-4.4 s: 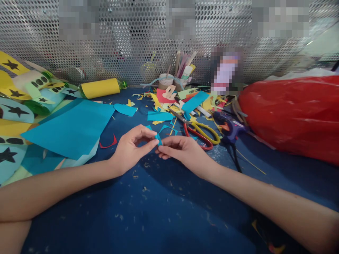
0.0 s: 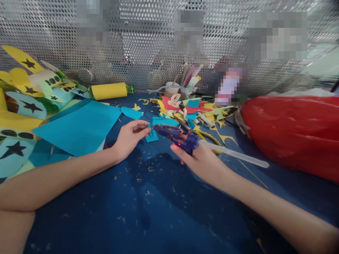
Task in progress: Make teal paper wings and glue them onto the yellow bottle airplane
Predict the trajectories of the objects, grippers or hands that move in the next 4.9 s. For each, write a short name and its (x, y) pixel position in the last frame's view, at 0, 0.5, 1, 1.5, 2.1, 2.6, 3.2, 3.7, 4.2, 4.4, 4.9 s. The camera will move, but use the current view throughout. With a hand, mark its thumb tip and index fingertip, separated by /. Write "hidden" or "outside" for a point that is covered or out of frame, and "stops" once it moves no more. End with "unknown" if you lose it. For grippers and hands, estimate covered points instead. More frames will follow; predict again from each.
dark blue hot glue gun: (180, 138) (180, 139) (180, 139) (180, 139) (181, 139) (182, 138) (179, 140) (178, 141) (212, 119) (226, 129) (242, 139)
right hand: (170, 145)/(174, 151) (171, 145)/(177, 154) (170, 145)/(173, 150) (171, 145)/(173, 148) (171, 145)/(174, 150) (172, 144)/(176, 151) (170, 147)/(175, 153) (170, 148)/(174, 155) (197, 125)/(204, 144) unknown

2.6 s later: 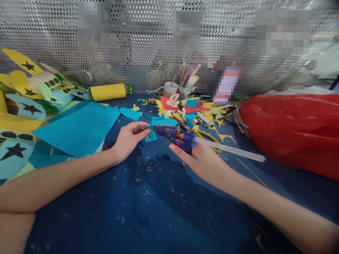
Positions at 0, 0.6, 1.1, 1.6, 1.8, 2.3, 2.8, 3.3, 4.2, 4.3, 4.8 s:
small rolled teal paper strip: (151, 130) (148, 128) (147, 127) (147, 127) (146, 127) (146, 127) (147, 127) (156, 136) stops
dark blue hot glue gun: (179, 138) (176, 139) (175, 140) (208, 118) (224, 128) (240, 138) (238, 142) stops
left hand: (151, 131)/(149, 127) (149, 127)/(146, 124) (148, 126)/(145, 123) (148, 125)/(145, 122) (147, 126)/(145, 122) (146, 126)/(144, 123) (147, 125)/(144, 124) (156, 135)/(153, 131) (156, 136)/(152, 133) (157, 137)/(152, 134) (157, 137)/(155, 133)
right hand: (169, 144)/(174, 151) (168, 146)/(174, 153) (168, 147)/(173, 154) (194, 124)/(202, 143) unknown

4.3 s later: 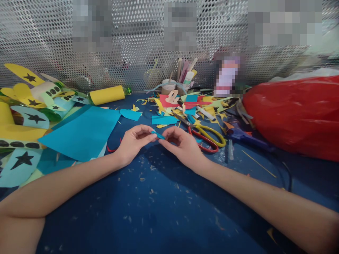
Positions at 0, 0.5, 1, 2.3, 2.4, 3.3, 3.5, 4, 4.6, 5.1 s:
left hand: (157, 136)/(153, 133) (157, 136)/(155, 132) (158, 139)/(155, 138) (155, 135)/(154, 134) (154, 134)/(153, 133) (155, 136)/(156, 134) (155, 135)/(155, 133) (149, 135)/(152, 127) (152, 142)/(159, 131) (153, 141)/(158, 129)
right hand: (160, 139)/(163, 139) (160, 138)/(162, 138) (161, 140)/(162, 138) (166, 136)/(165, 136) (167, 134)/(165, 135) (165, 138)/(164, 137) (167, 139)/(163, 136) (168, 136)/(165, 137) (160, 144)/(159, 138) (159, 146)/(161, 139)

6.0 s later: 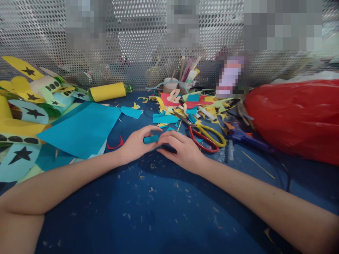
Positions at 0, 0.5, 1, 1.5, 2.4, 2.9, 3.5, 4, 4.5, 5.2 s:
left hand: (160, 142)/(162, 132) (155, 134)/(157, 130) (150, 151)/(150, 154) (149, 150)/(152, 147) (150, 152)/(151, 153) (151, 152)/(150, 153) (150, 148)/(147, 150) (148, 147)/(150, 144) (152, 151)/(154, 151) (152, 148)/(154, 149)
right hand: (160, 147)/(158, 146) (160, 146)/(160, 149) (157, 150)/(159, 152) (158, 150)/(159, 152) (159, 151)/(157, 153) (158, 150)/(158, 152) (158, 148)/(159, 152) (159, 148)/(159, 151) stops

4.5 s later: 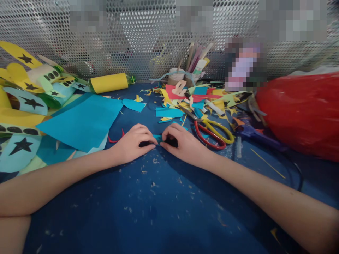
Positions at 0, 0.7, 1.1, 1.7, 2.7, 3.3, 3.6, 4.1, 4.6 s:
left hand: (156, 146)/(157, 145) (156, 143)/(157, 144) (156, 143)/(158, 145) (156, 142)/(158, 143) (154, 141)/(156, 142) (154, 141)/(156, 142) (153, 141)/(157, 140) (153, 140)/(157, 138) (153, 141)/(155, 142)
right hand: (163, 142)/(164, 142) (161, 141)/(163, 143) (162, 141)/(163, 143) (163, 142)/(161, 144) (162, 142)/(162, 144) (164, 142)/(161, 144) (170, 143)/(161, 140) (167, 140)/(160, 142) (164, 140)/(163, 142)

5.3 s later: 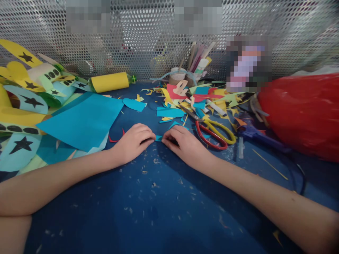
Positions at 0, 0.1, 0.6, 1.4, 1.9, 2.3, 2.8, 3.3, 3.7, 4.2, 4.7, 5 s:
small teal paper rectangle: (158, 138) (159, 138) (159, 138) (159, 137) (160, 137) (162, 134) (166, 137) (164, 134) (165, 133) (165, 126) (164, 128) (164, 129)
left hand: (155, 140)/(157, 140) (155, 139)/(159, 139) (155, 140)/(159, 141) (155, 139)/(159, 139) (159, 139)/(157, 140) (160, 137)/(159, 137) (157, 142)/(163, 138) (153, 139)/(163, 139) (157, 136)/(163, 136) (162, 128)/(161, 129) (162, 127)/(161, 129) (163, 132)/(159, 127)
right hand: (163, 139)/(165, 142) (163, 139)/(166, 142) (165, 140)/(164, 142) (165, 139)/(163, 142) (163, 138)/(164, 140) (166, 134)/(164, 133) (164, 131)/(166, 144) (168, 134)/(167, 138) (167, 134)/(167, 138) (170, 130)/(171, 136) (165, 135)/(168, 134) (164, 136)/(167, 139)

